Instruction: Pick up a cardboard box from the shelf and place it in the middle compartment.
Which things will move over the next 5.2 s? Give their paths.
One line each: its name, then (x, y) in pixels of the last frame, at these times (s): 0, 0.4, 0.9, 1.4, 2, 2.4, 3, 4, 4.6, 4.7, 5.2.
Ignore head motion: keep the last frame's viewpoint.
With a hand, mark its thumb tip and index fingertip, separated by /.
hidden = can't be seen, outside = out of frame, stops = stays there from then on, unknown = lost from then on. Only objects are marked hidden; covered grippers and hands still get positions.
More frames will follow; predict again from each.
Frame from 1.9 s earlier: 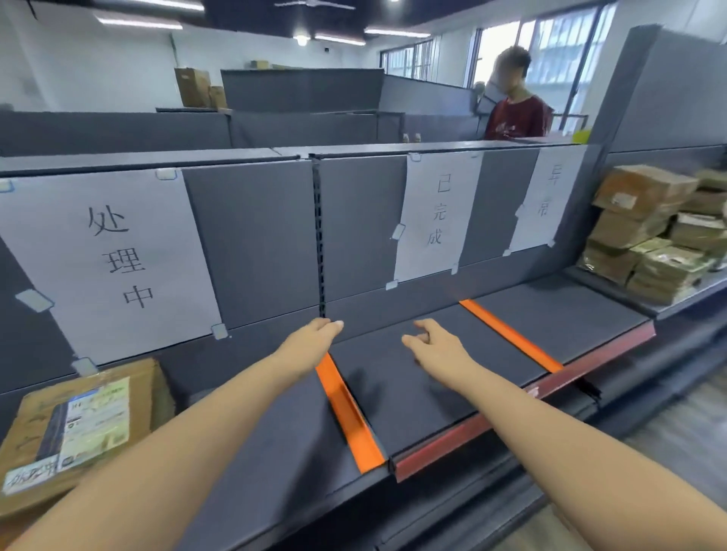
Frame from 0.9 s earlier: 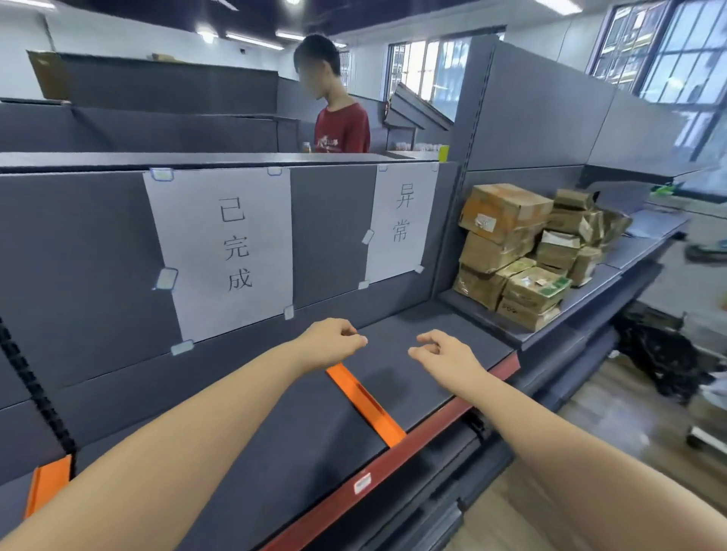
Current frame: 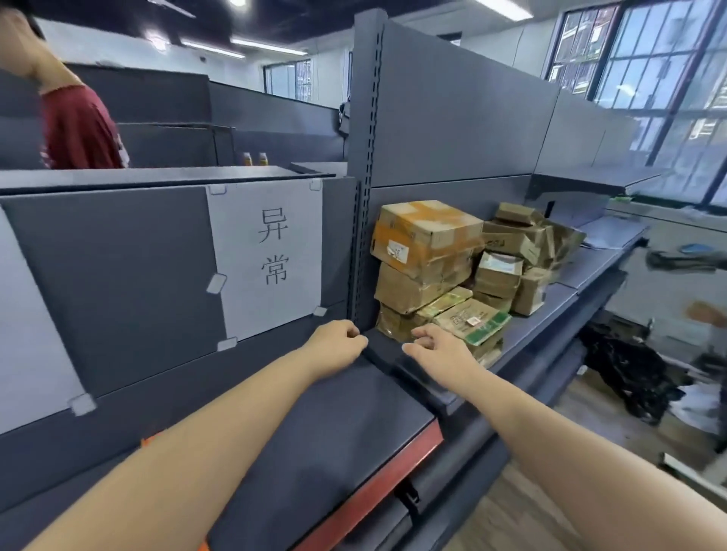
cardboard box with crossed orange tape: (427, 236) (427, 236) (427, 236) (428, 233) (441, 234) (465, 237) (488, 278) (486, 293) (494, 285) (495, 282) (498, 289)
left hand: (363, 337)/(360, 343) (432, 295)/(417, 292) (431, 222)/(401, 230) (415, 216)/(385, 227) (438, 219)/(412, 229) (460, 226)/(440, 234) (507, 293)/(471, 279) (488, 272)/(455, 286) (504, 254)/(454, 267) (502, 248)/(453, 259) (514, 265)/(468, 266)
right hand: (404, 344)/(411, 334) (478, 307)/(477, 297) (489, 248)/(494, 240) (478, 213)/(479, 214) (485, 213)/(475, 214) (512, 223)/(503, 221) (526, 275)/(527, 260) (530, 252)/(519, 261) (532, 248)/(519, 250) (537, 250)/(527, 250) (551, 267)/(535, 261)

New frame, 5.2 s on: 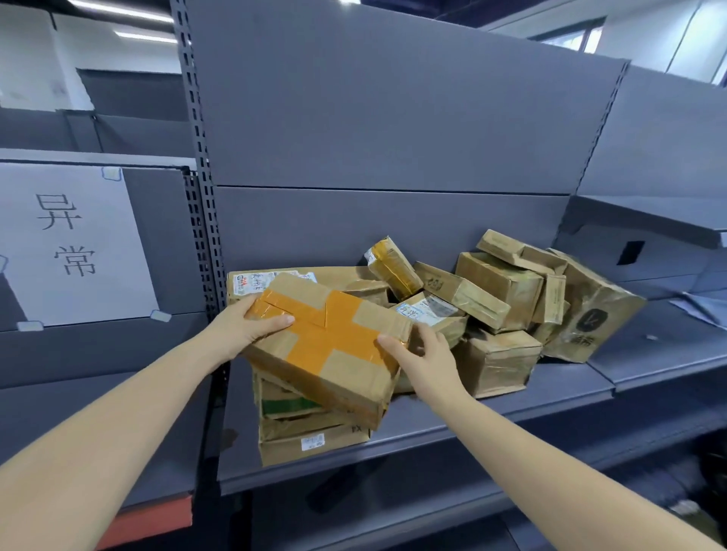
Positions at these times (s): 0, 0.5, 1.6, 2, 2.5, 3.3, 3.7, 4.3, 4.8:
cardboard box with crossed orange tape: (326, 347) (299, 381) (268, 401) (301, 394) (308, 401) (297, 375) (316, 379) (320, 376) (305, 377)
left hand: (303, 318)/(282, 304) (295, 293)/(229, 298) (248, 342)/(219, 341) (274, 347)/(212, 346) (283, 337)/(281, 301) (281, 333)/(249, 300) (275, 366)/(233, 349) (300, 342)/(247, 300) (295, 357)/(266, 357)
right hand: (377, 335)/(398, 321) (329, 397)/(347, 352) (302, 391)/(305, 374) (330, 366)/(324, 347) (327, 413)/(376, 396) (358, 361)/(374, 362) (378, 337)/(411, 329) (292, 379)/(374, 367) (321, 383)/(371, 351)

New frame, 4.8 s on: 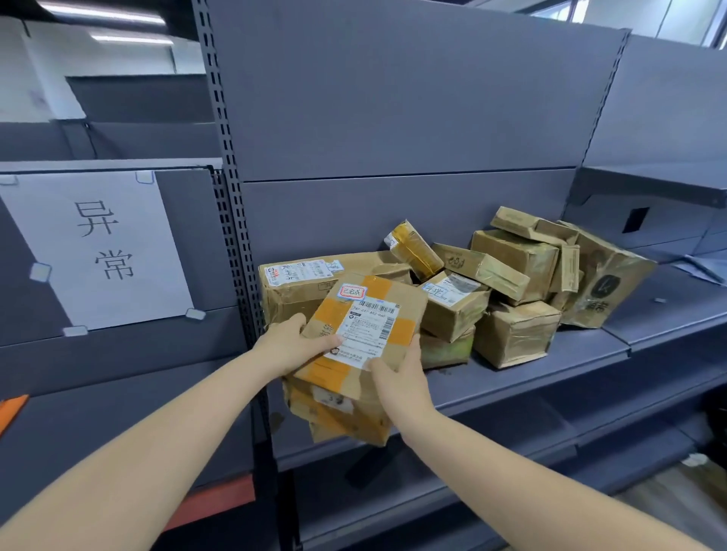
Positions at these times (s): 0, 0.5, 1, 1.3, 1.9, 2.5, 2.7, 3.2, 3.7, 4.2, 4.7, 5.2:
cardboard box with crossed orange tape: (354, 354) (355, 347) (355, 349) (341, 359) (288, 415) (167, 447) (110, 465) (12, 488) outside outside outside outside
left hand: (344, 336)/(313, 340) (348, 371)/(294, 345) (349, 378)/(288, 339) (343, 400)/(280, 360) (281, 525)/(217, 461) outside outside outside outside outside outside outside
right hand: (372, 358)/(412, 326) (380, 359)/(401, 324) (385, 362)/(400, 332) (383, 383)/(398, 348) (329, 480)/(344, 424) outside/(125, 491) outside/(6, 534) outside outside outside outside outside

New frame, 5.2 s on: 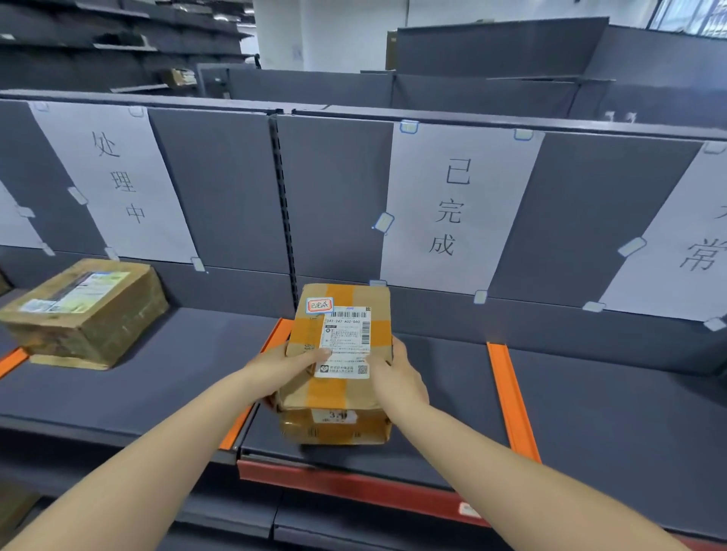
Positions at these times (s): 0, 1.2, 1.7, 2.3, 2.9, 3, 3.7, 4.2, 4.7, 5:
cardboard box with crossed orange tape: (337, 361) (338, 363) (344, 363) (351, 360) (324, 334) (324, 334) (324, 334) hidden hidden hidden
left hand: (331, 350)/(320, 349) (316, 326)/(314, 337) (316, 330)/(308, 336) (314, 326)/(289, 331) (448, 337)/(410, 300) (491, 358)/(444, 315) outside outside outside outside
right hand: (379, 347)/(387, 328) (347, 336)/(360, 315) (347, 336)/(356, 317) (347, 329)/(381, 318) (466, 351)/(496, 338) (503, 371)/(534, 356) outside outside outside outside

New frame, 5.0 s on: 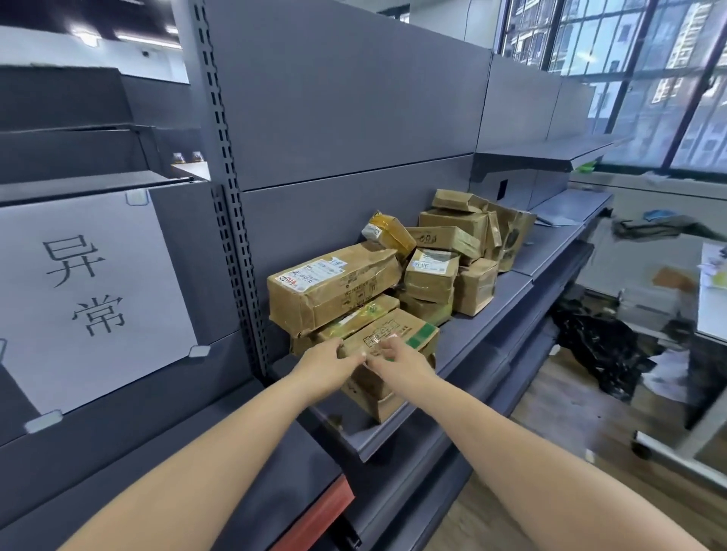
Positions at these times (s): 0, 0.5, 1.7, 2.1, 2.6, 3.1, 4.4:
left hand: (366, 348)/(344, 338) (436, 305)/(408, 297) (395, 215)/(368, 218) (389, 211)/(363, 226) (388, 213)/(365, 221) (383, 212)/(373, 216) (408, 213)/(358, 219)
right hand: (366, 354)/(378, 339) (449, 303)/(451, 294) (418, 240)/(421, 230) (405, 237)/(403, 224) (398, 241)/(397, 224) (404, 216)/(410, 209) (398, 239)/(409, 218)

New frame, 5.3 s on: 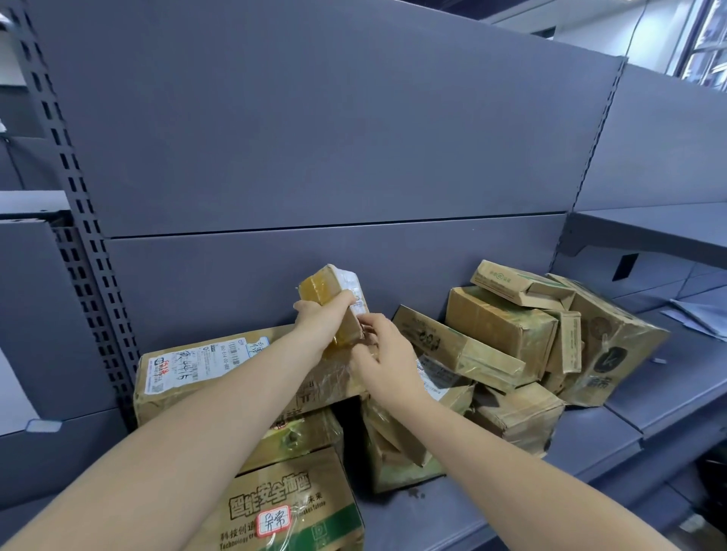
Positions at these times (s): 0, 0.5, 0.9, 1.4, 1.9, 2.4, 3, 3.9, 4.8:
small cardboard box with yellow tape: (335, 304) (349, 312) (344, 307) (349, 313) (364, 346) (367, 336) (366, 316) (376, 332) (305, 379)
left hand: (349, 296)/(313, 307) (356, 302)/(341, 309) (352, 298)/(330, 310) (368, 279)/(320, 306) (358, 313)/(347, 325) (355, 322)/(347, 335) (361, 325)/(359, 324) (369, 347)/(361, 338) (301, 403)/(299, 386)
right hand: (358, 346)/(353, 319) (389, 326)/(376, 321) (376, 325)/(377, 327) (368, 329)/(378, 320) (401, 360)/(387, 317) (413, 330)/(407, 299) (361, 343)/(374, 315) (383, 364)/(390, 330) (306, 423)/(322, 378)

